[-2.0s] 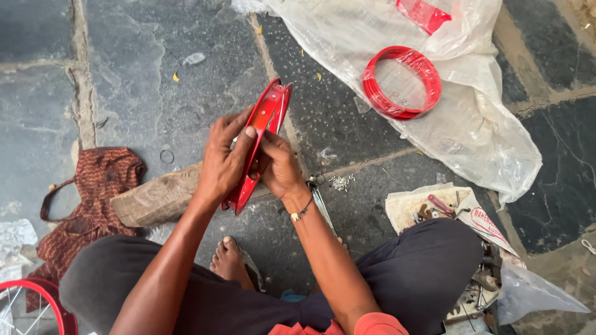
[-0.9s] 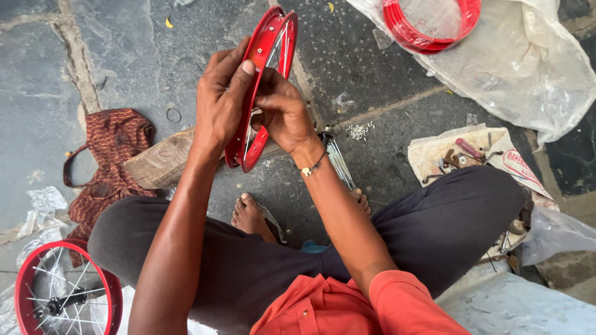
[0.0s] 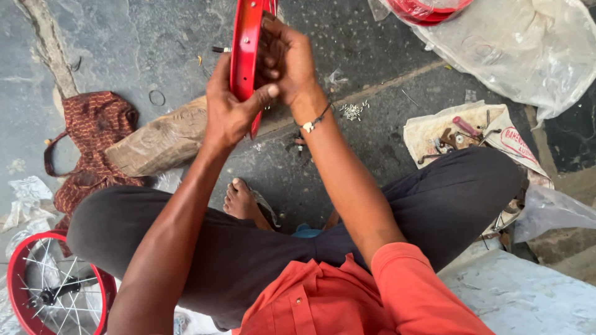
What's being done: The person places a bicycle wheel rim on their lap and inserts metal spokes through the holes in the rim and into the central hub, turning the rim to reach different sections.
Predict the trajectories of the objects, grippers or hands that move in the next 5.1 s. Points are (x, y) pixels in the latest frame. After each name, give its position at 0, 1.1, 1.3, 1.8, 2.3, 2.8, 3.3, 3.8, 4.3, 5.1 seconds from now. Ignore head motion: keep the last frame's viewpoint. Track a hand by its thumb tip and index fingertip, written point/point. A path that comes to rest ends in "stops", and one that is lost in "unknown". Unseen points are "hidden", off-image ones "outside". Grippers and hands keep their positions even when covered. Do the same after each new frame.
red spoked bicycle wheel with black hub: (250, 51) (247, 62) (249, 65) (227, 77) (221, 78) (225, 75) (234, 77) (242, 75) stops
small silver spoke nipple: hidden hidden hidden (241, 74) hidden hidden hidden (248, 56) hidden hidden
left hand: (276, 88)/(250, 54) (281, 87)/(257, 64) (280, 88)/(258, 72) (271, 80)/(251, 57) (261, 78)/(249, 51) (264, 79)/(250, 49) (277, 85)/(253, 54) (276, 86)/(253, 39) (236, 51)/(228, 38) (196, 49)/(204, 43)
right hand: (266, 15)/(254, 25) (370, 111)/(375, 111) (361, 51)/(361, 57) (244, 66)/(232, 44) (242, 68)/(238, 57) (239, 60)/(243, 54) (249, 65)/(247, 52) (249, 61)/(255, 54) (247, 59)/(232, 56) (217, 68)/(200, 65)

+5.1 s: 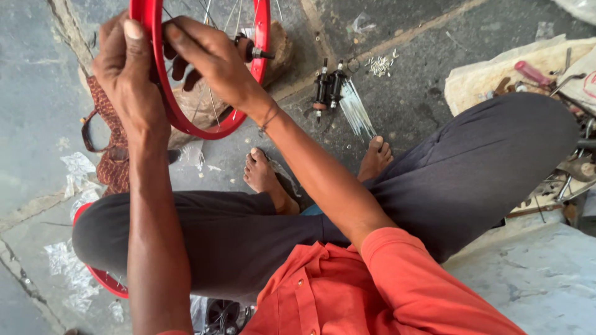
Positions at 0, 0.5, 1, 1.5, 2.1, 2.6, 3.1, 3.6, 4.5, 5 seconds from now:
red spoked bicycle wheel with black hub: (207, 47) (197, 48) (199, 38) (211, 29) (208, 23) (200, 19) (200, 33) (207, 35) (193, 48) (192, 48)
left hand: (130, 27)/(151, 16) (123, 30)/(148, 25) (152, 29)/(171, 44) (237, 44)/(191, 7) (224, 41)/outside (225, 41)/outside (230, 54)/(200, 29) (244, 55)/(217, 18) (242, 63)/(194, 6) (238, 63)/(198, 12)
right hand: (171, 45)/(156, 43) (163, 48)/(155, 37) (264, 42)/(268, 41) (258, 56)/(263, 39) (245, 60)/(255, 49) (232, 27)/(226, 24) outside/(334, 4) (398, 71)/(401, 67) (175, 24)/(175, 16) (185, 32)/(180, 17)

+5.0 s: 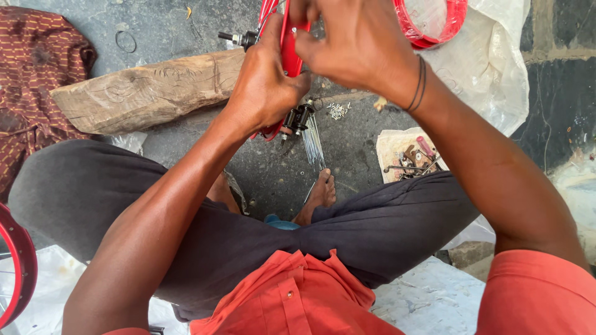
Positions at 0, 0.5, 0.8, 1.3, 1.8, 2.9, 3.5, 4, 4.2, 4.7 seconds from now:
red spoked bicycle wheel with black hub: (282, 45) (281, 45) (279, 44) (282, 45) (280, 39) (282, 44) (318, 59) (310, 47) (302, 57) (275, 66)
left hand: (307, 73)/(290, 19) (307, 63)/(296, 13) (304, 66)/(296, 14) (304, 63)/(297, 15) (309, 62)/(290, 8) (303, 77)/(282, 43) (338, 76)/(315, 45) (335, 89)/(310, 49) (330, 92)/(306, 52) (323, 93)/(300, 53)
right hand: (304, 33)/(305, 21) (298, 28)/(303, 17) (298, 31)/(302, 24) (298, 30)/(306, 24) (296, 24)/(299, 13) outside (353, 114)/(356, 113) (356, 85)/(357, 87) (377, 29)/(373, 30) (313, 57)/(301, 24)

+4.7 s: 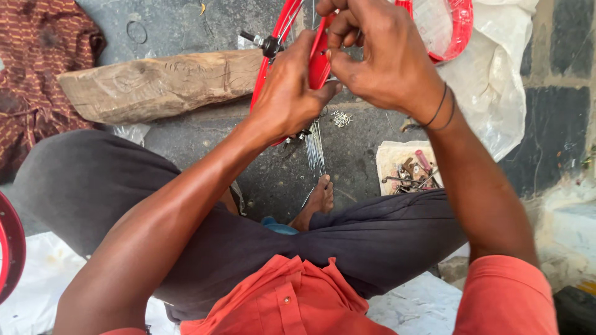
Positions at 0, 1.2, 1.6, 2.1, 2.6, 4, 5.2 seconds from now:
red spoked bicycle wheel with black hub: (296, 54) (288, 55) (291, 55) (301, 55) (302, 63) (307, 54) (272, 27)
left hand: (339, 87)/(320, 45) (323, 74)/(316, 45) (322, 69)/(318, 38) (327, 71)/(324, 32) (307, 28)/(297, 17) (297, 22)/outside (111, 5)/(149, 16)
right hand: (337, 48)/(329, 13) (323, 47)/(330, 47) (318, 47)/(328, 44) (325, 52)/(331, 46) (301, 49)/(284, 42) (352, 52)/(354, 46) (386, 38)/(359, 30)

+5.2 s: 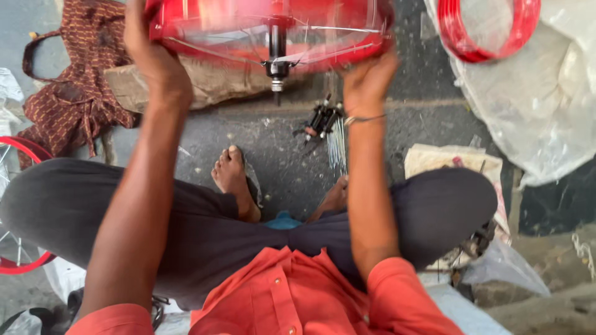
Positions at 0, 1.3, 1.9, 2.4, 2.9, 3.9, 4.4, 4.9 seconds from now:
red spoked bicycle wheel with black hub: (272, 28) (282, 53) (272, 73) (273, 70) (270, 70) (269, 58) (280, 74) (259, 67)
left hand: (129, 13)/(166, 23) (251, 79)/(228, 35) (234, 53)/(237, 62) (224, 58)/(221, 43) (223, 59)/(219, 45) (223, 40)/(223, 38) (251, 43)/(245, 30) (199, 51)/(184, 54)
right hand: (391, 36)/(365, 29) (305, 62)/(298, 58) (298, 61)/(301, 76) (303, 54)/(304, 81) (299, 52)/(299, 86) (287, 54)/(290, 58) (285, 46)/outside (337, 47)/(330, 28)

